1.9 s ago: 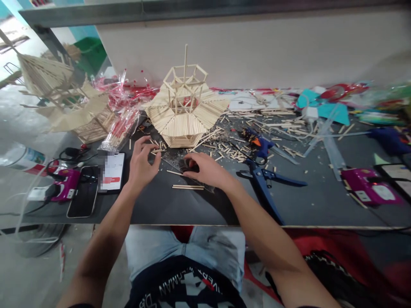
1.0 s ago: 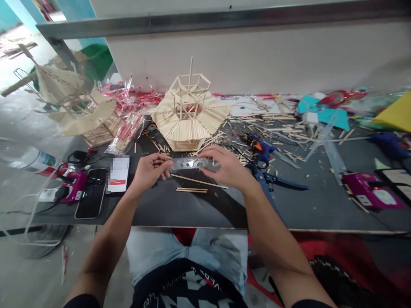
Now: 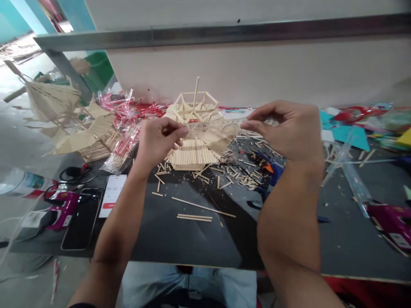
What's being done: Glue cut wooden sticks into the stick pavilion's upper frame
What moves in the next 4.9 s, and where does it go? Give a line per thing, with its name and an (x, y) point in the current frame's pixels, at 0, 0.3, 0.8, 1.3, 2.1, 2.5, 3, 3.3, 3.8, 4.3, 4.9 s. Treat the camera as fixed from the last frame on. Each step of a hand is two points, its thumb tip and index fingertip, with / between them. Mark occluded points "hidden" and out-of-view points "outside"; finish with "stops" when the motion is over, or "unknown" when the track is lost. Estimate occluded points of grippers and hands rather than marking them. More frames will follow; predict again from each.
clear plastic ruler: (213, 129) (214, 128) (212, 126) (214, 125) (214, 122) (213, 123) (216, 125) (216, 134) (163, 236) (163, 229) (167, 218)
long thin wooden stick: (204, 207) (204, 207) (204, 207) (204, 207) (204, 207) (204, 207) (204, 207) (204, 207) (202, 214) (211, 226) (216, 254)
left hand: (187, 133)/(184, 135) (189, 131)/(186, 134) (187, 130)/(185, 133) (188, 129)/(184, 132) (186, 130)/(184, 130) (187, 130)/(184, 130) (191, 130)/(186, 131) (188, 122)/(178, 125) (179, 179)/(175, 177) (183, 177)/(181, 181) (185, 176)/(180, 179)
right hand: (239, 124)/(246, 122) (240, 123)/(247, 120) (236, 120)/(247, 114) (235, 118)/(249, 113) (235, 116)/(248, 111) (234, 118)/(247, 111) (237, 118)/(250, 115) (249, 142)/(255, 142) (196, 208)/(198, 205) (197, 206)/(201, 208) (202, 177)/(198, 174)

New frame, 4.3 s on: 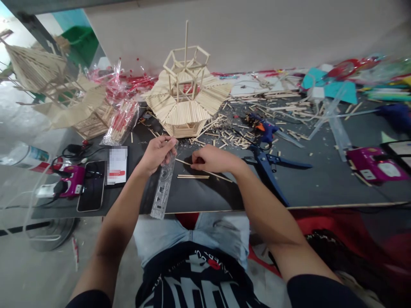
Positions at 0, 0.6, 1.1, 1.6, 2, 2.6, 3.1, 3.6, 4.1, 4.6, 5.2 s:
clear plastic ruler: (163, 186) (166, 181) (167, 182) (168, 183) (168, 183) (186, 179) (185, 179) (183, 179) (183, 180) (183, 178) (182, 173)
short wooden stick: hidden hidden hidden hidden (236, 118) (192, 158) (187, 159) (186, 161) (187, 163) (185, 161) (184, 155)
left hand: (177, 140)/(177, 144) (179, 140)/(175, 144) (179, 141)/(177, 145) (177, 139)/(175, 143) (178, 140)/(176, 144) (184, 143)/(184, 142) (183, 141)/(183, 143) (185, 143)/(184, 146) (185, 145)/(184, 147) (183, 141)/(181, 144) (180, 138)/(179, 143)
right hand: (192, 168)/(196, 169) (196, 142)/(192, 141) (223, 120)/(217, 114) (224, 122)/(220, 124) (247, 122)/(241, 122) (190, 169)/(193, 165) (184, 168)/(188, 170) (183, 170)/(187, 172) (183, 171)/(188, 174) (180, 165)/(184, 166) (181, 155)/(184, 154)

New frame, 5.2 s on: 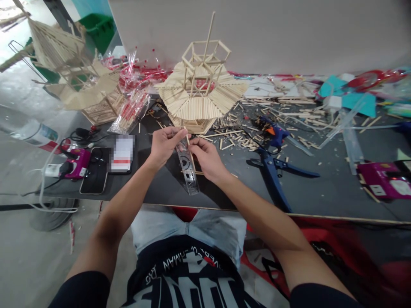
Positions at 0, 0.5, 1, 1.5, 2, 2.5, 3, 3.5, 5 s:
short wooden stick: (190, 149) (190, 143) (190, 142) (190, 142) (190, 142) (196, 138) (196, 144) stops
left hand: (188, 130)/(186, 136) (193, 132)/(189, 137) (192, 132)/(189, 136) (192, 132)/(190, 137) (193, 132)/(189, 137) (181, 129)/(179, 126) (193, 146)/(194, 147) (185, 147)/(188, 149) (186, 146)/(189, 147)
right hand: (187, 148)/(190, 148) (188, 145)/(195, 150) (188, 146)/(194, 150) (189, 145)/(195, 150) (188, 144)/(195, 150) (195, 141)/(198, 145) (195, 149)/(199, 150) stops

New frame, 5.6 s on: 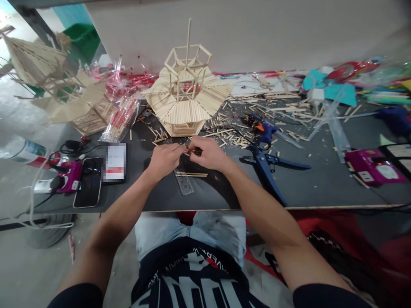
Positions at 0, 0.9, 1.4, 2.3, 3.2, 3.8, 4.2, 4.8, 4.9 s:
short wooden stick: (188, 150) (198, 143) (202, 140) (201, 135) (200, 139) stops
blue-handled cutting shears: (265, 166) (265, 166) (270, 166) (241, 173) (198, 160) (196, 159) stops
left hand: (182, 150)/(183, 151) (184, 147)/(186, 144) (186, 147)/(188, 145) (184, 145)/(184, 142) (184, 147)/(183, 147) stops
right hand: (191, 155)/(195, 155) (200, 140)/(202, 139) (265, 173)/(283, 155) (237, 184)/(238, 185) (194, 170)/(193, 167) (190, 172)/(191, 165) (189, 173)/(192, 164) (189, 170)/(194, 178) (189, 169)/(194, 176)

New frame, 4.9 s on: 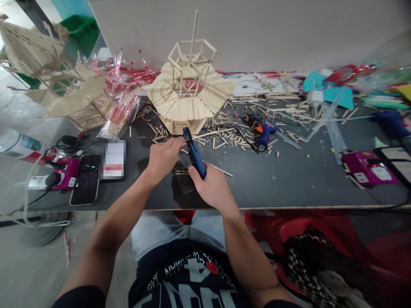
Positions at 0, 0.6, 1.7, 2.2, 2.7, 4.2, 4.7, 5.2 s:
short wooden stick: (201, 137) (198, 136) (184, 139) (187, 142) (188, 147) (185, 68) (182, 90) (183, 91)
blue-handled cutting shears: (196, 157) (194, 154) (261, 172) (257, 175) stops
blue glue gun with orange trigger: (263, 129) (263, 129) (263, 129) (263, 129) (263, 129) (263, 125) (270, 119) (269, 101)
left hand: (184, 142)/(182, 142) (181, 141)/(182, 142) (182, 141)/(181, 142) (187, 146)/(186, 146) (188, 148)/(186, 151) (175, 76)/(181, 73) (175, 97)/(180, 95) (177, 96)/(183, 96)
right hand: (190, 167)/(195, 175) (194, 161)/(192, 174) (254, 183)/(271, 171) (256, 183)/(269, 167) (245, 136)/(250, 140) (257, 133)/(273, 133) (263, 128)/(268, 131) unknown

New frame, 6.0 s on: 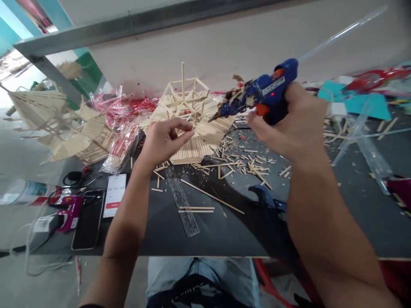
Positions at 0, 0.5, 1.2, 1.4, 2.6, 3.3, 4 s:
short wooden stick: (193, 128) (196, 132) (195, 131) (194, 132) (195, 132) (190, 113) (190, 112)
blue glue gun with orange trigger: (266, 92) (252, 98) (250, 98) (251, 97) (249, 100) (259, 91) (259, 89)
left hand: (190, 135)/(190, 134) (194, 136)/(197, 134) (193, 135)/(196, 133) (192, 136)/(196, 134) (192, 136)/(196, 134) (189, 110)/(189, 116) (189, 110)/(187, 115)
right hand: (248, 118)/(257, 111) (242, 119)/(248, 114) (241, 120)/(249, 116) (241, 119)/(248, 115) (242, 121)/(253, 118) (242, 113)/(249, 95) (245, 112)/(251, 94)

